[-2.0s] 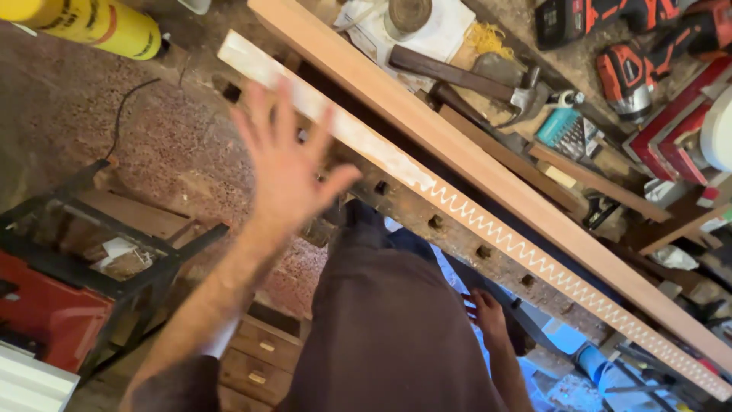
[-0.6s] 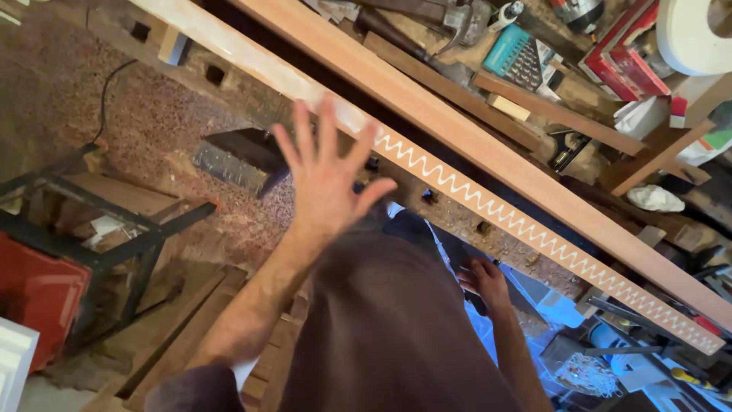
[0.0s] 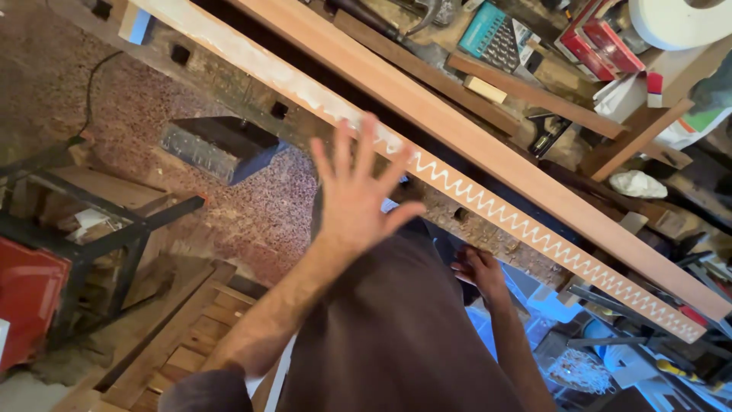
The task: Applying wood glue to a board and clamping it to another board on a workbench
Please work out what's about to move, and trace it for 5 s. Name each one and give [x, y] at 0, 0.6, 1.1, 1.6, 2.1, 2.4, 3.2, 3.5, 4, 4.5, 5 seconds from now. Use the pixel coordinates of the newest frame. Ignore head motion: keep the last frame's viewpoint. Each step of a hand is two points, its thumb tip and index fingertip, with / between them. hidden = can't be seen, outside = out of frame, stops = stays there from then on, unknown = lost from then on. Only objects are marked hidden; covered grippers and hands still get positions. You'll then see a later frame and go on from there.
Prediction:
left hand: [423, 208]/[403, 133] [388, 191]/[342, 130] [368, 177]/[318, 117] [316, 150]/[258, 83] [371, 184]/[347, 109] [406, 198]/[384, 128] [487, 251]/[469, 190] [483, 241]/[465, 181] [517, 261]/[504, 205] [539, 273]/[524, 224] [560, 304]/[556, 258]
right hand: [470, 252]/[463, 248] [479, 261]/[471, 256] [479, 264]/[472, 260] [475, 265]/[470, 265] [458, 263]/[452, 261] [461, 262]/[454, 256] [545, 311]/[532, 298] [547, 315]/[534, 301] [548, 312]/[533, 299] [568, 325]/[551, 310] [571, 333]/[555, 318]

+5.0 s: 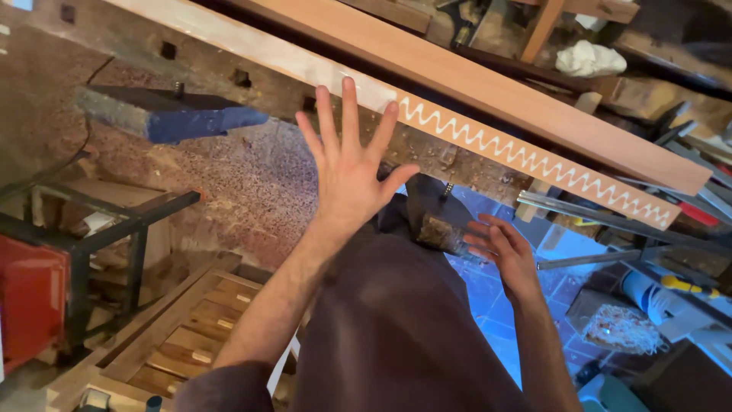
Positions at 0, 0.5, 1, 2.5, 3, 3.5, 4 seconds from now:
left hand: [417, 164]/[382, 97] [453, 170]/[432, 99] [479, 178]/[461, 107] [711, 275]/[710, 210] outside [731, 285]/outside [720, 291]/[720, 231]
right hand: [493, 228]/[481, 218] [494, 235]/[483, 224] [507, 264]/[498, 249] [678, 298]/[650, 278] [695, 300]/[665, 279] [690, 299]/[662, 280] [685, 293]/[657, 274]

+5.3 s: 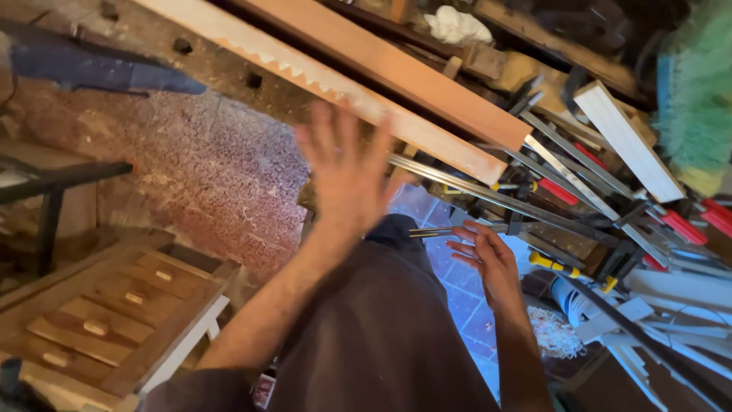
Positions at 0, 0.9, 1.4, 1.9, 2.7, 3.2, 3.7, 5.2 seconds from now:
left hand: [416, 176]/[388, 113] [352, 147]/[312, 80] [285, 119]/[235, 46] [230, 95]/[189, 21] [336, 122]/[304, 44] [452, 183]/[434, 108] [517, 219]/[512, 146] [517, 230]/[534, 163]
right hand: [476, 236]/[464, 223] [458, 234]/[448, 223] [421, 225]/[414, 215] [383, 213]/[378, 203] [409, 212]/[403, 202] [464, 229]/[453, 218] [499, 243]/[485, 230] [512, 252]/[495, 237]

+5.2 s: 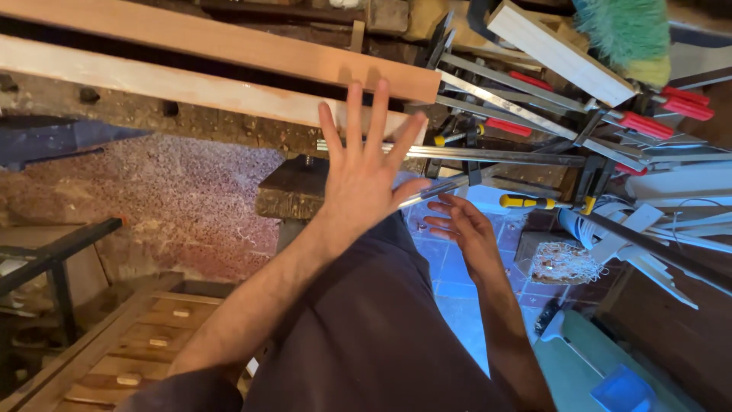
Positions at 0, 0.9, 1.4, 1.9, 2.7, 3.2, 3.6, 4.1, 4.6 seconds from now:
left hand: [437, 186]/[423, 113] [406, 189]/[384, 126] [379, 185]/[345, 129] [327, 162]/[271, 115] [292, 158]/[223, 107] [313, 172]/[272, 102] [294, 158]/[256, 87] [327, 153]/[267, 88] [406, 172]/[364, 102]
right hand: [452, 206]/[438, 195] [441, 201]/[430, 189] [435, 198]/[423, 185] [431, 197]/[421, 186] [424, 198]/[413, 189] [426, 198]/[415, 187] [437, 196]/[425, 186] [443, 193]/[431, 182] [454, 190]/[441, 180]

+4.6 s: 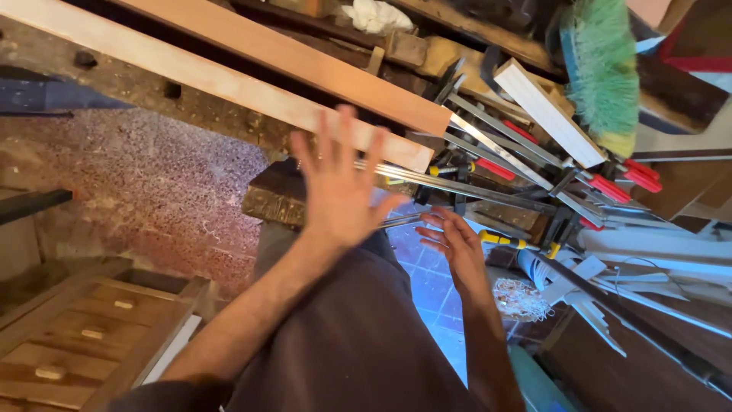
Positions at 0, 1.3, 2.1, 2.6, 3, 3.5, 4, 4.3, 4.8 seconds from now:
left hand: [414, 199]/[388, 129] outside outside outside outside outside outside outside outside
right hand: [445, 221]/[433, 210] [246, 191]/[253, 184] [132, 145]/[153, 142] [106, 134]/[130, 135] [103, 129]/[129, 128] [108, 123]/[132, 123] [101, 123]/[127, 124] [88, 124]/[117, 125] [102, 127]/[125, 126]

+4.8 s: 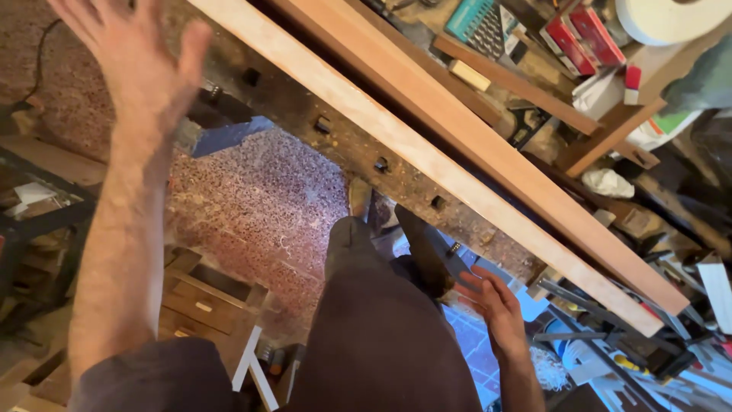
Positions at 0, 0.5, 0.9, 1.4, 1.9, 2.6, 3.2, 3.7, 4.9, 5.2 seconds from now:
left hand: [205, 31]/outside [463, 229]/[459, 148] [527, 271]/[526, 201] [526, 299]/[519, 232] [485, 280]/[477, 220] [155, 8]/outside [121, 1]/outside outside outside [139, 31]/outside
right hand: [483, 282]/[472, 269] [487, 284]/[474, 270] [504, 303]/[490, 288] [544, 331]/[528, 312] [539, 328]/[523, 309] [396, 215]/[387, 206] [340, 153]/[340, 149] [324, 145]/[326, 142] [323, 135]/[323, 134] [334, 148]/[333, 144]

